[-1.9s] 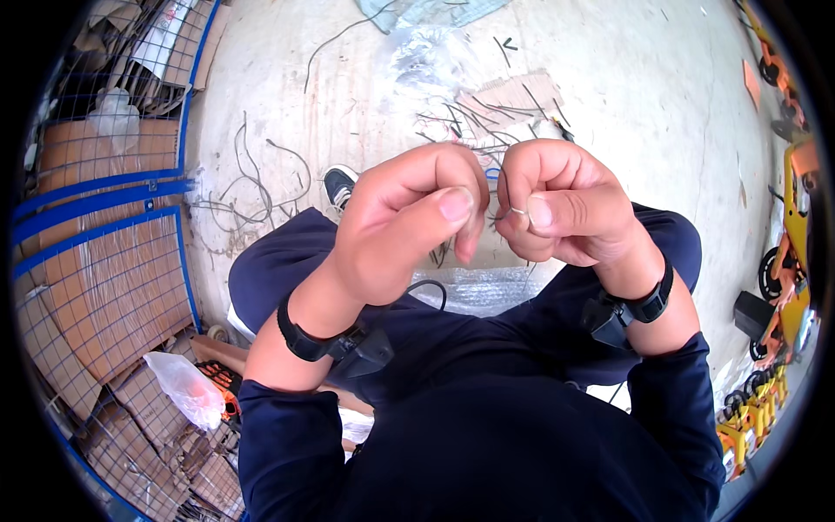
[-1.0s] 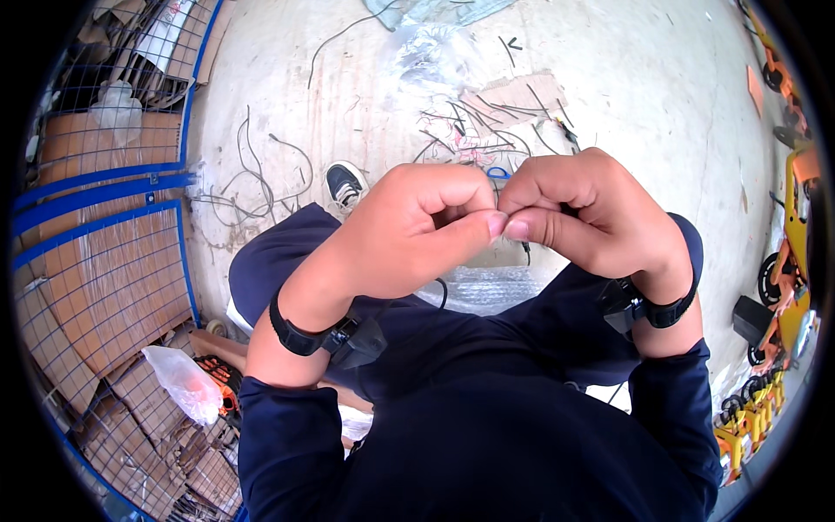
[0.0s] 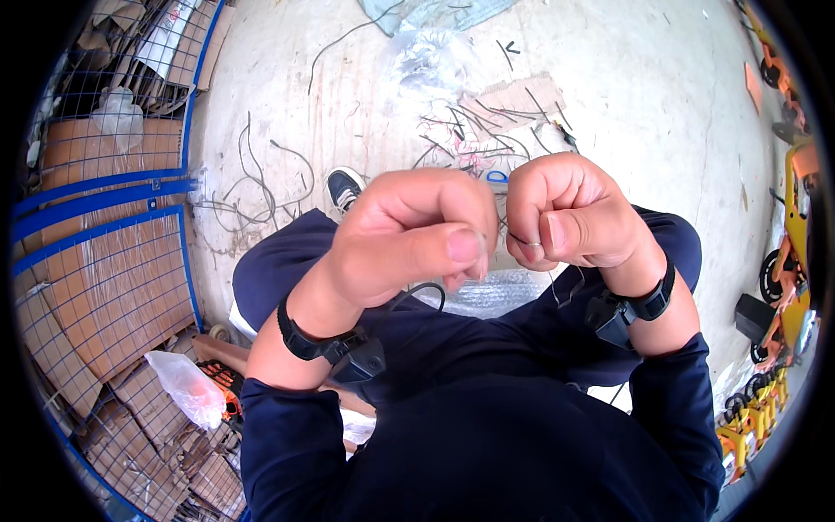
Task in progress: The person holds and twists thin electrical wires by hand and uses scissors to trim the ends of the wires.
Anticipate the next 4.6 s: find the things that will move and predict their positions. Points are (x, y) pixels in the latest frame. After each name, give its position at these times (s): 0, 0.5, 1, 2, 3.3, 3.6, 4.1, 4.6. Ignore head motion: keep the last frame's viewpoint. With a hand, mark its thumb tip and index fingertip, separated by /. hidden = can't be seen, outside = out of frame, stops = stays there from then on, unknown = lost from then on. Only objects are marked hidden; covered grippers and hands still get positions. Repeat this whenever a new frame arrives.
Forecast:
thin black wire: (527, 244) (499, 197) (491, 188) (479, 171) (476, 177) (472, 170) (485, 182) (477, 163)
left hand: (468, 241)/(465, 262) (472, 194)/(476, 169) (466, 185)/(475, 171) (454, 172)/(459, 156) (456, 172)/(462, 160) unknown
right hand: (552, 226)/(523, 247) (525, 205)/(506, 209) (513, 198)/(495, 200) (506, 179)/(490, 175) (498, 191)/(484, 190) (498, 190)/(483, 195) (503, 201)/(488, 196) (499, 181)/(489, 182)

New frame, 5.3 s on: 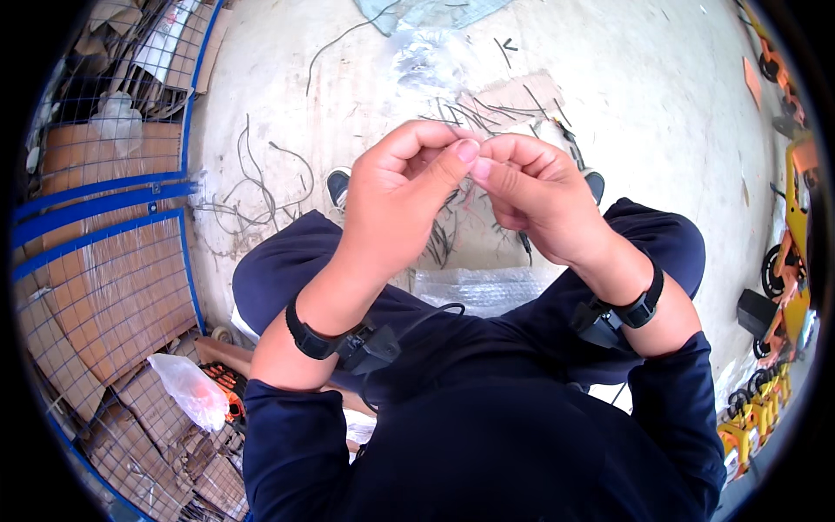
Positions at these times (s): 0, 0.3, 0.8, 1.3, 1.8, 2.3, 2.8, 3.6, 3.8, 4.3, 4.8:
thin black wire: (472, 154) (423, 132) (438, 184) (434, 173) (453, 120) (491, 172) (503, 174) (506, 177) (513, 184) (511, 177) (496, 173)
blue-handled scissors: hidden (514, 180) (514, 180) (515, 178) (589, 87) (480, 202) (500, 192) (504, 194) (508, 200) (510, 194) (521, 170)
left hand: (471, 149)/(473, 146) (435, 141)/(447, 152) (432, 184)/(428, 191) (425, 158)/(425, 183) (435, 134)/(454, 126) (474, 183)/(493, 163) (486, 192)/(505, 179) (479, 197)/(503, 182) (489, 206)/(509, 187) (490, 199)/(510, 186) (478, 187)/(494, 176)
right hand: (484, 162)/(468, 165) (521, 116)/(495, 123) (525, 191)/(529, 178) (519, 193)/(523, 181) (590, 99)/(592, 91) (504, 192)/(516, 206) (515, 189)/(540, 205) (520, 200)/(534, 205) (517, 207)/(531, 210) (519, 200)/(535, 207) (540, 162)/(550, 170)

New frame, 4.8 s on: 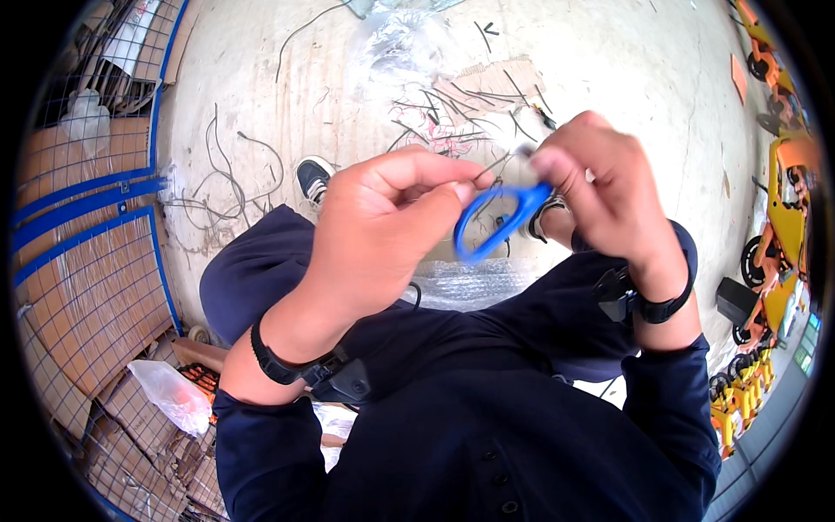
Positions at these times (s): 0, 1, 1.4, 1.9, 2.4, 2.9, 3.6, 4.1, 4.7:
thin black wire: (485, 171) (491, 181) (489, 184) (493, 181) (495, 178) (481, 159) (509, 185) (517, 197) (494, 173)
blue-handled scissors: (528, 180) (511, 216) (536, 176) (514, 222) (515, 217) (570, 164) (584, 158) (590, 167) (508, 228)
left hand: (465, 186)/(482, 173) (472, 199)/(494, 182) (466, 192)/(485, 173) (466, 201)/(492, 184) (466, 196)/(492, 188) (449, 186)/(471, 172) (476, 203)/(491, 187) (488, 210)/(502, 198) (470, 191)/(486, 179)
right hand: (535, 159)/(544, 168) (513, 206)/(527, 210) (540, 155)/(543, 157) (512, 212)/(528, 212) (512, 210)/(531, 210) (572, 152)/(566, 158) (526, 170)/(526, 171) (532, 182)/(529, 170) (521, 214)/(521, 223)

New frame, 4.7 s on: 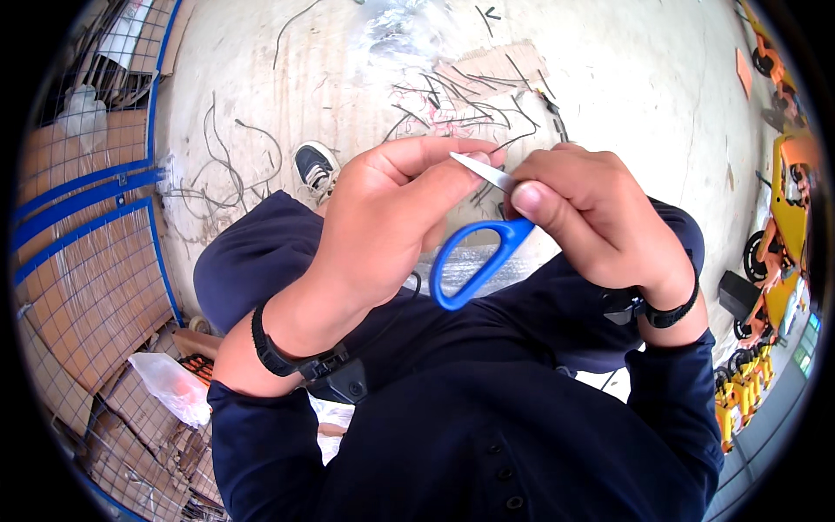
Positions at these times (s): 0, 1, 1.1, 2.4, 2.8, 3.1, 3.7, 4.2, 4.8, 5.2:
thin black wire: (496, 150) (487, 132) (487, 136) (462, 126) (434, 138) (462, 148) (499, 164) (515, 179) (487, 154) (495, 146)
blue-handled scissors: (511, 209) (533, 193) (523, 197) (559, 50) (503, 165) stops
left hand: (470, 168)/(487, 157) (462, 154)/(478, 138) (462, 156)/(477, 141) (435, 145)/(455, 129) (415, 154)/(433, 150) (433, 166)/(441, 142) (474, 159)/(486, 152) (486, 176)/(501, 171) (472, 166)/(469, 154) (471, 166)/(468, 151)
right hand: (525, 193)/(525, 204) (542, 169)/(545, 184) (529, 177)/(537, 192) (546, 68)/(548, 66) (499, 165)/(512, 155) (478, 57)/(480, 60) (535, 180)/(524, 168) (535, 175)/(536, 155) (517, 161)/(526, 128) (510, 162)/(512, 138)

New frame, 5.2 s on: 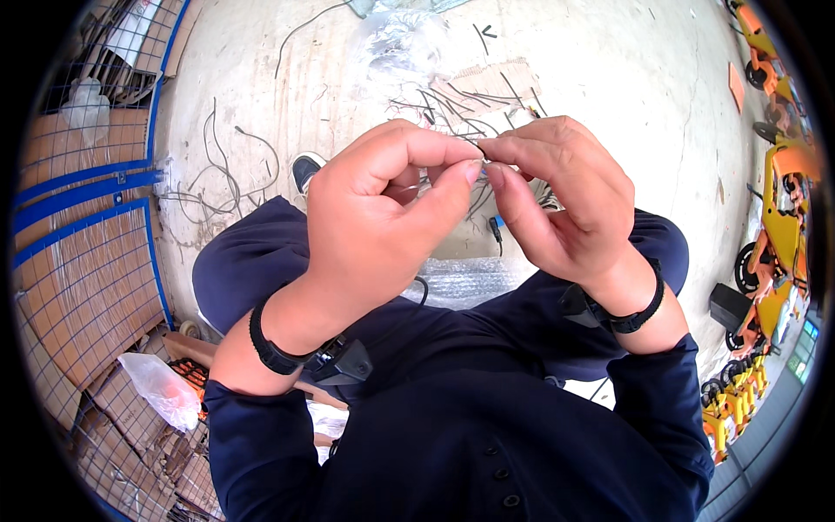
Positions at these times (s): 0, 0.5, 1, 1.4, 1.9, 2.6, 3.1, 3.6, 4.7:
thin black wire: (484, 157) (483, 160) (481, 155) (485, 157) (482, 161) (493, 134) (478, 163) (475, 161) (493, 195)
left hand: (461, 175)/(459, 161) (459, 177)/(461, 166) (471, 175)/(472, 168) (473, 174)/(474, 167) (470, 173)/(470, 167) (467, 171)/(457, 154) (462, 163)/(453, 167) (458, 166)/(447, 176) (448, 172)/(456, 212)
right hand: (498, 172)/(499, 149) (504, 165)/(503, 151) (500, 155)/(509, 147) (505, 145)/(513, 138) (512, 134)/(516, 128) (499, 150)/(496, 139) (486, 176)/(484, 177) (485, 176)/(484, 175) (526, 181)/(495, 192)

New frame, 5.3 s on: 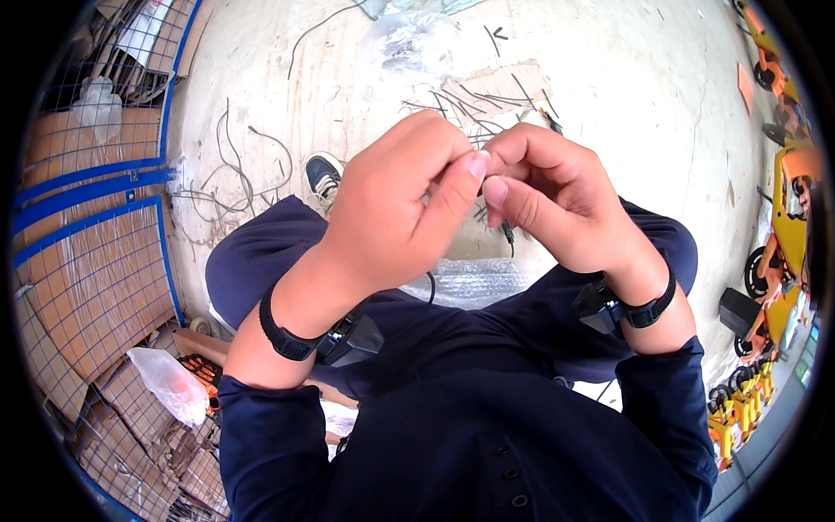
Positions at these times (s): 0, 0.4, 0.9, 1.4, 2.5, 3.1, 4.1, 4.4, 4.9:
thin black wire: (487, 176) (495, 176) (488, 172) (499, 195) (493, 169) (495, 166) (462, 140) (472, 153) (459, 154)
left hand: (474, 165)/(460, 176) (484, 173)/(471, 180) (478, 172)/(466, 190) (462, 168)/(469, 211) (455, 161)/(473, 139) (455, 163)/(473, 146) (464, 132)/(475, 128) (465, 145)/(480, 145) (449, 160)/(451, 159)
right hand: (494, 187)/(484, 181) (500, 181)/(497, 179) (503, 185)/(490, 186) (527, 180)/(506, 203) (527, 185)/(517, 183) (524, 172)/(497, 189) (487, 170)/(475, 174) (477, 180)/(463, 184) (528, 171)/(530, 173)

